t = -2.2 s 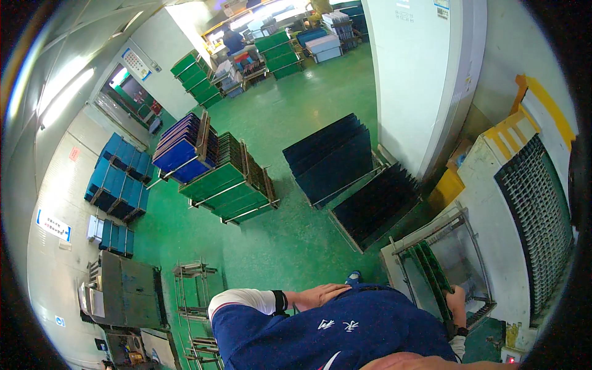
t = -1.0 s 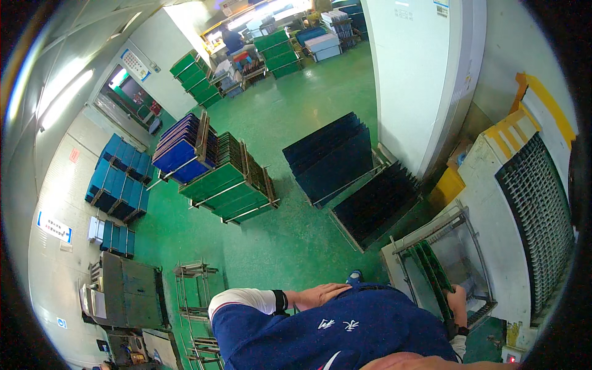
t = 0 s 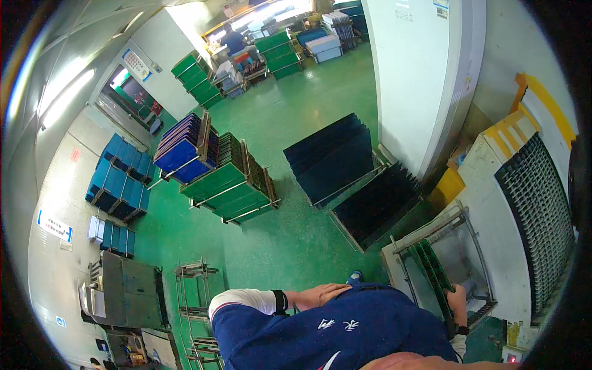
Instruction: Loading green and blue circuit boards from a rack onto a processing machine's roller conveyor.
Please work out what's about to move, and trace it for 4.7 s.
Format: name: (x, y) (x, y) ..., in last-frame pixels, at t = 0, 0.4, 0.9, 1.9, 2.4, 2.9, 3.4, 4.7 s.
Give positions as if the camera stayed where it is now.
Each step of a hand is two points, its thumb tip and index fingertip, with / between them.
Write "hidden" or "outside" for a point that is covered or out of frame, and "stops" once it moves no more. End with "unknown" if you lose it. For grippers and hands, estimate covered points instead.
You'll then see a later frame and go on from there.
green circuit board: (438, 269) (438, 270) (435, 271) (535, 258) (550, 233) (559, 203) (557, 191) (553, 196)
left hand: (336, 305)/(349, 288) (336, 307)/(349, 288) (333, 310)/(347, 289) (330, 303)/(342, 289) (336, 304)/(345, 290) (343, 306)/(350, 290) (350, 320)/(358, 301) (334, 308)/(349, 286)
right hand: (445, 292)/(450, 288) (446, 292)/(450, 288) (444, 293)/(448, 289) (535, 301)/(540, 296) (541, 262)/(542, 261) (546, 218)/(543, 218) (540, 213)/(543, 205) (429, 300)/(435, 293)

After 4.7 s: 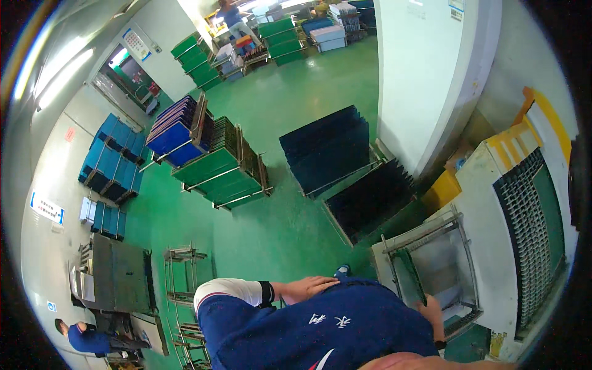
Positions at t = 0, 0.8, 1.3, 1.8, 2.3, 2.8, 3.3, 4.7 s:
green circuit board: (412, 276) (413, 284) (412, 282) (453, 288) (530, 259) (535, 247) (545, 242) (540, 232)
left hand: (320, 304)/(337, 283) (310, 303)/(328, 281) (315, 304)/(335, 282) (322, 301)/(342, 282) (328, 293)/(342, 280) (342, 292)/(354, 279) (346, 293)/(357, 280) (316, 293)/(324, 283)
right hand: (416, 303)/(422, 296) (424, 304)/(431, 304) (421, 307)/(428, 311) (470, 320)/(477, 321) (517, 319)/(514, 316) (507, 286)/(500, 283) (514, 275)/(507, 271) (413, 307)/(418, 304)

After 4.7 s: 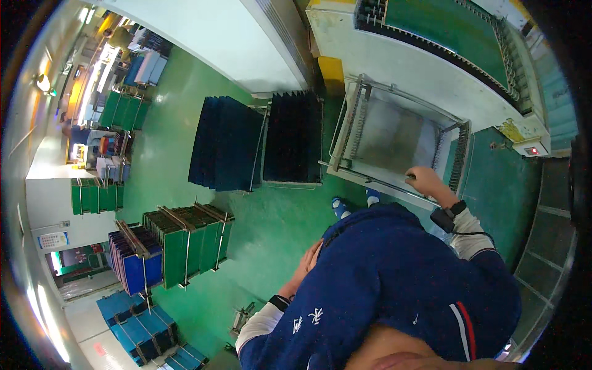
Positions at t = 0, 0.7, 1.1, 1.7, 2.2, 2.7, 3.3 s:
green circuit board: (381, 174) (381, 159) stops
right hand: (407, 182)/(408, 175) (410, 171)/(412, 162) (410, 172)/(412, 162) (410, 170)/(411, 160) (410, 169)/(412, 160) (409, 168)/(411, 157) (411, 166)/(413, 155)

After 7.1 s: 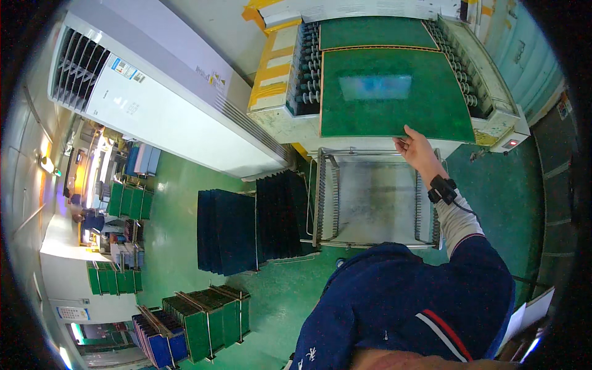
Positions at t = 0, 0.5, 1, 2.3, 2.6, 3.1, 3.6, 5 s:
green circuit board: (390, 92) (391, 91) (380, 99) (366, 78) stops
right hand: (406, 126)/(403, 131) (407, 124)/(403, 128) (410, 118)/(404, 119) (394, 142)/(391, 145) (372, 151)/(374, 157) (359, 150)/(366, 150) (360, 150)/(364, 150) (365, 151)/(362, 151)

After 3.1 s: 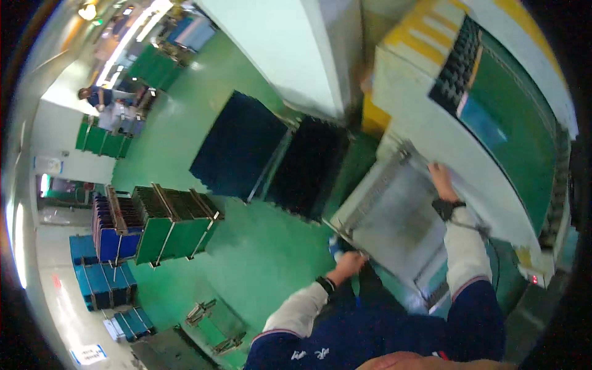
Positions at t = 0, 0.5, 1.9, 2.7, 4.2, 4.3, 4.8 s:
slotted metal board rack: (398, 222) (396, 226) (397, 221) (400, 220) (399, 211) (378, 205) (287, 234)
left hand: (368, 257)/(361, 264) (364, 255)/(369, 261) (372, 264)/(363, 271) (360, 254)/(361, 261) (326, 236)/(327, 243) (305, 244)/(309, 250) (217, 294)/(227, 301)
right hand: (427, 165)/(430, 168) (426, 164)/(428, 167) (428, 168)/(426, 166) (439, 178)/(440, 177) (459, 231)/(466, 230) (453, 220)/(461, 216) (353, 206)/(361, 206)

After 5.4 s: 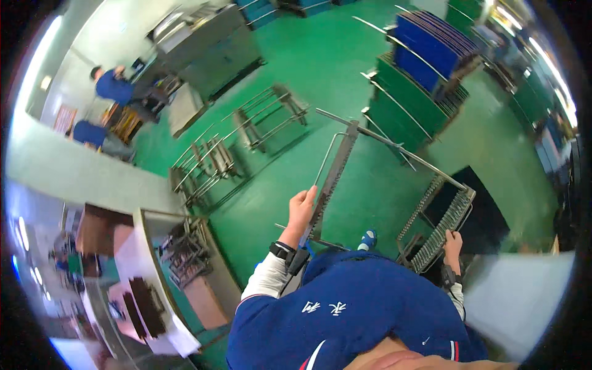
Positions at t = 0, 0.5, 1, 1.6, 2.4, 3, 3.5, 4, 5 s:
slotted metal board rack: (384, 203) (349, 193) (304, 153) (256, 106) (233, 79) (246, 97) (254, 103) (264, 115) hidden
left hand: (313, 188)/(310, 203) (283, 200)/(285, 215) (242, 168)/(245, 182) (214, 137)/(218, 146) (211, 111)/(215, 116) (235, 139)/(233, 143) (239, 143)/(236, 146) (285, 126)/(284, 130) (425, 66)/(425, 70)
right hand: (448, 230)/(447, 234) (424, 194)/(426, 196) (390, 154)/(395, 156) (324, 97)/(330, 98) (272, 71)/(277, 71) (272, 88)/(278, 89) (280, 122)/(283, 124) (330, 167)/(331, 170) (474, 196)/(470, 195)

